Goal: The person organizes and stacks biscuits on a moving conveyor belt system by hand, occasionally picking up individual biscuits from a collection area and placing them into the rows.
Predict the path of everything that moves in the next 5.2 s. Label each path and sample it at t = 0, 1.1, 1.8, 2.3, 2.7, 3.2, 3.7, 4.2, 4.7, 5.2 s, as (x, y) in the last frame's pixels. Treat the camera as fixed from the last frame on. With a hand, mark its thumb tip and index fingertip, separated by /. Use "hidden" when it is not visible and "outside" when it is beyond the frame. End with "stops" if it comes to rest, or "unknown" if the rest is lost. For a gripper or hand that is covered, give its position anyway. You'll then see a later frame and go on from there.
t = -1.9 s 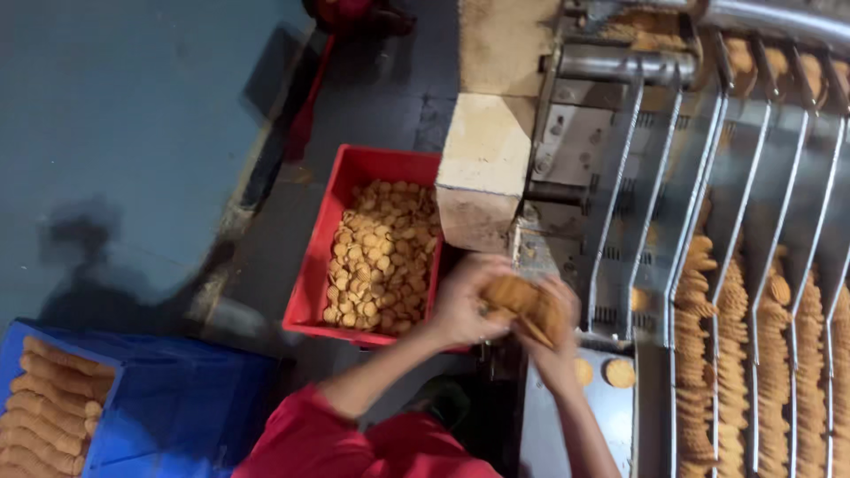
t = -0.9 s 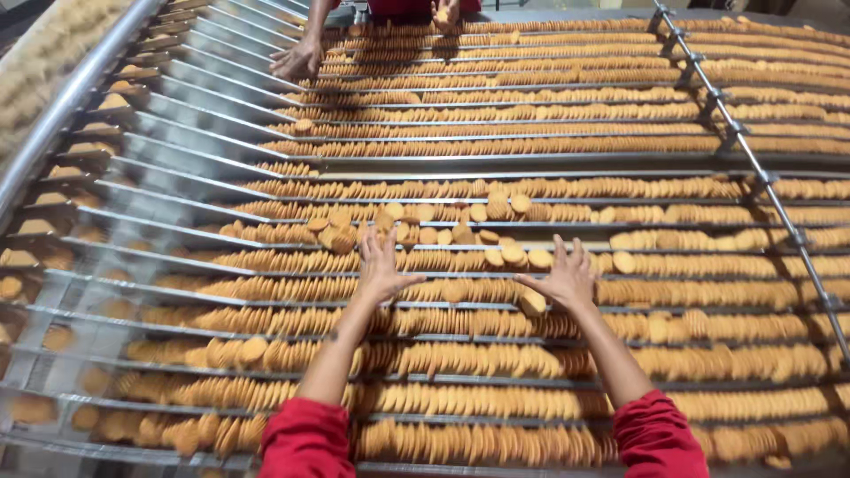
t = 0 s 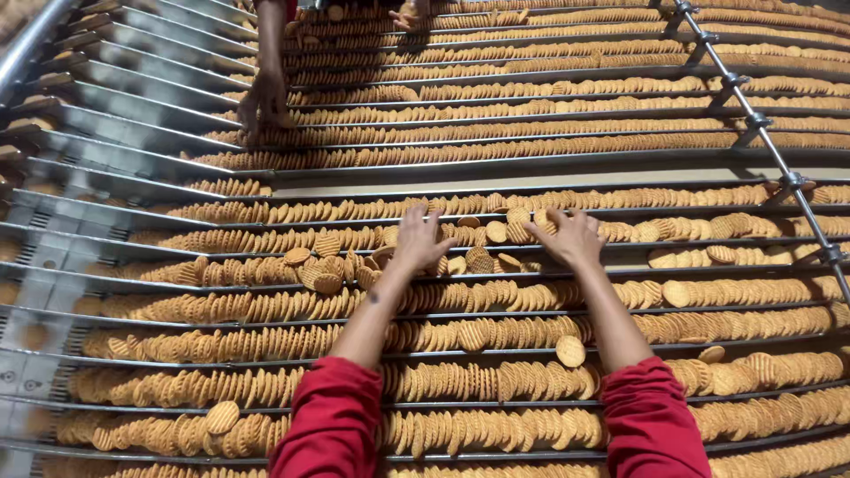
handful of round biscuits: (494, 252) (519, 252) (524, 251) (438, 317) outside hidden hidden hidden hidden hidden
round biscuit: outside outside outside outside outside outside (404, 385) hidden hidden hidden
small bunch of biscuits: hidden hidden hidden hidden hidden hidden hidden hidden (572, 261) (605, 254)
left hand: (457, 239)/(439, 211) (517, 266)/(466, 248) (526, 275)/(516, 229) (444, 341)/(417, 292) outside outside (358, 429)/(351, 407) (483, 275)/(472, 251) (460, 246)/(459, 237) (486, 226)/(479, 230)
right hand: (528, 225)/(548, 210) (532, 242)/(567, 237) (519, 275)/(524, 223) (430, 333)/(428, 286) outside outside (413, 374)/(406, 363) (532, 247)/(566, 238) (576, 274)/(572, 248) (602, 273)/(587, 242)

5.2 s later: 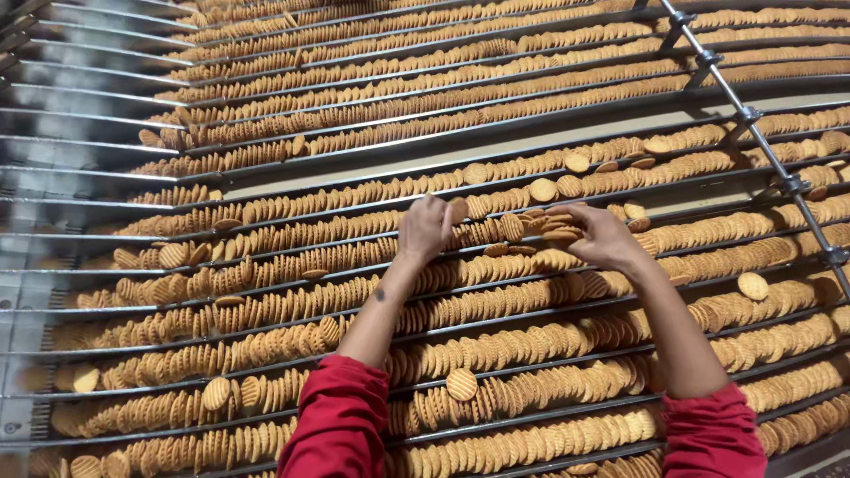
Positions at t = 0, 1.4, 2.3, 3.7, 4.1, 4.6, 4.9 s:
small bunch of biscuits: (560, 228) (489, 389) hidden hidden hidden hidden hidden
left hand: (446, 211)/(439, 216) (447, 383)/(463, 376) outside outside outside outside/(371, 472) (383, 465)/(381, 462)
right hand: (559, 248)/(542, 217) (496, 416)/(493, 381) outside outside outside/(479, 475) outside (399, 472)/(426, 448)

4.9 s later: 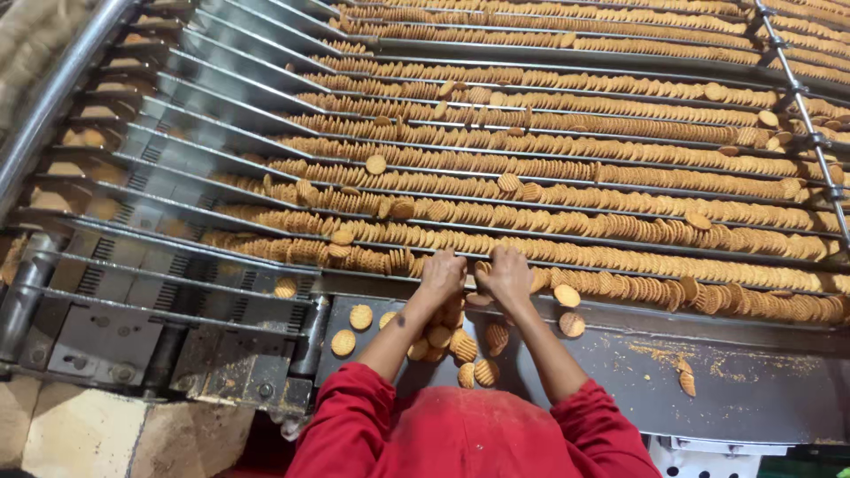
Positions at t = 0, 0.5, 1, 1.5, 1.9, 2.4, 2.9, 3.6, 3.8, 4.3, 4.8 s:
stack of ridged biscuits: hidden hidden hidden hidden hidden hidden (529, 216) (571, 183) (600, 159) (612, 144) (598, 124)
left hand: (461, 269)/(460, 267) (514, 265)/(509, 263) (515, 267)/(513, 264) (506, 273)/(504, 264) (503, 266)/(502, 262) (473, 248)/(474, 237) (476, 223)/(475, 204) (475, 212)/(473, 212) (460, 176)/(458, 170) (452, 154)/(446, 152) (488, 192)/(482, 177)
right hand: (477, 267)/(499, 258) (522, 266)/(530, 252) (532, 263)/(546, 254) (533, 271)/(535, 269) (539, 274)/(541, 276) (544, 272)/(546, 273) (525, 228)/(530, 218) (582, 188)/(573, 173) (602, 168)/(598, 156) (619, 153)/(609, 137) (597, 138)/(593, 114)

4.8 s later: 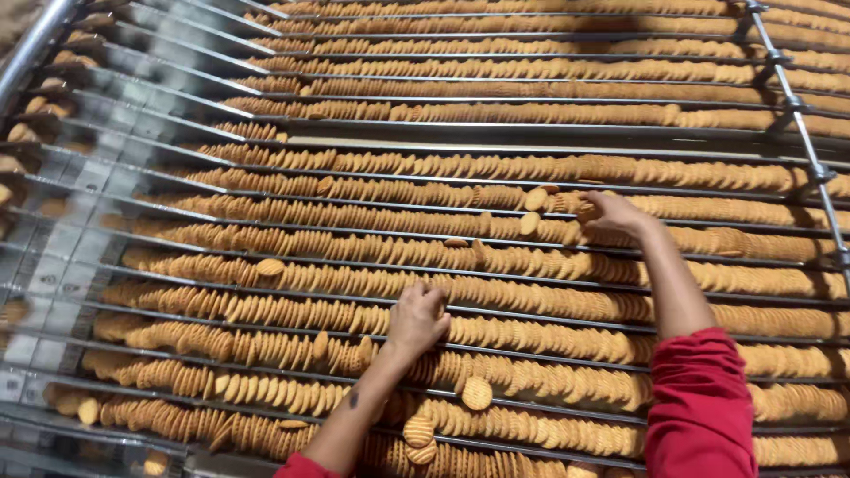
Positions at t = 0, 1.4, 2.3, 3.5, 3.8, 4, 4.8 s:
stack of ridged biscuits: (586, 210) hidden outside outside outside (560, 445) (586, 403)
left hand: (445, 315)/(438, 295) (329, 268)/(312, 253) outside/(456, 454) (507, 451)/(522, 446) (534, 426)/(555, 420) (531, 415)/(539, 402) (492, 433)/(490, 418)
right hand: (585, 229)/(580, 195) (471, 362)/(445, 330) outside outside outside outside/(579, 436) (585, 400)/(625, 383)

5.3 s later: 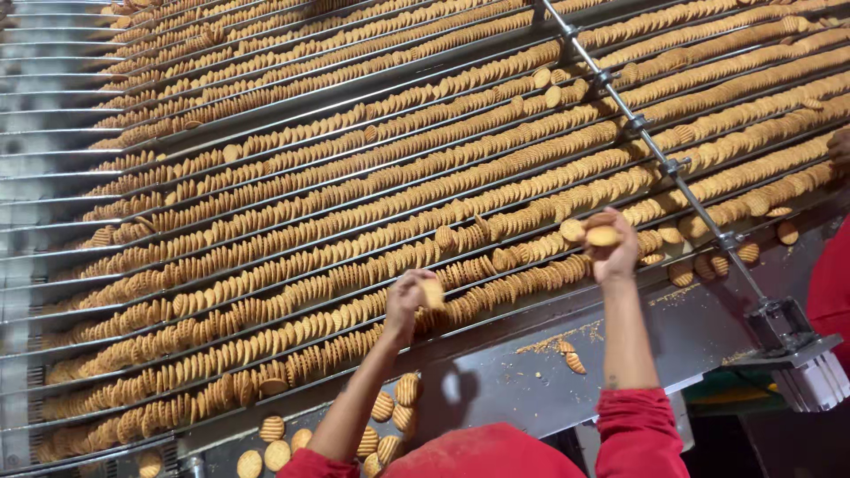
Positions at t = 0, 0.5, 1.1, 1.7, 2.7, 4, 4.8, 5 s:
stack of ridged biscuits: (602, 234) (584, 219) (535, 217) (556, 221) (435, 367) (424, 389) (415, 373) (413, 363)
left hand: (426, 288)/(434, 285) (426, 290)/(414, 288) (375, 350)/(369, 351) (353, 363)/(342, 364) (341, 359)/(347, 350) (378, 380)/(377, 358) (404, 382)/(395, 362) (401, 370)/(401, 349)
right hand: (589, 216)/(593, 214) (569, 222)/(583, 212) (524, 224)/(540, 208) (551, 231)/(567, 211) (435, 375)/(431, 355) (423, 409)/(432, 355) (408, 401)/(426, 358) (408, 392)/(421, 355)

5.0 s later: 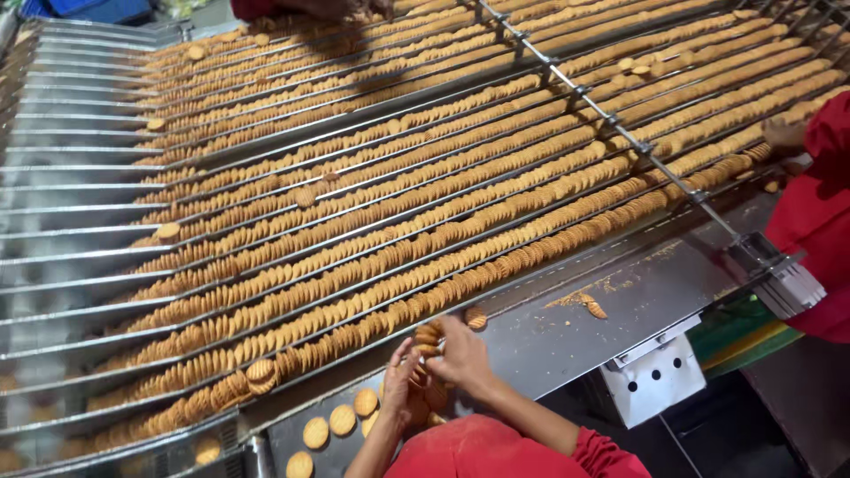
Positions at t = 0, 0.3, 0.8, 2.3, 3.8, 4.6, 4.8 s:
stack of ridged biscuits: (428, 340) (424, 364) (438, 397) (426, 399) (448, 274) hidden hidden
left hand: (416, 352)/(412, 339) (415, 372)/(421, 359) (427, 404)/(430, 390) (404, 330)/(421, 323) (413, 299)/(419, 295) (379, 200)/(377, 190) (385, 189)/(382, 183)
right hand: (428, 356)/(436, 323) (415, 370)/(428, 359) (431, 388)/(425, 384) (427, 443)/(420, 369) (428, 286)/(457, 259) (427, 167)/(427, 159) (434, 157)/(434, 160)

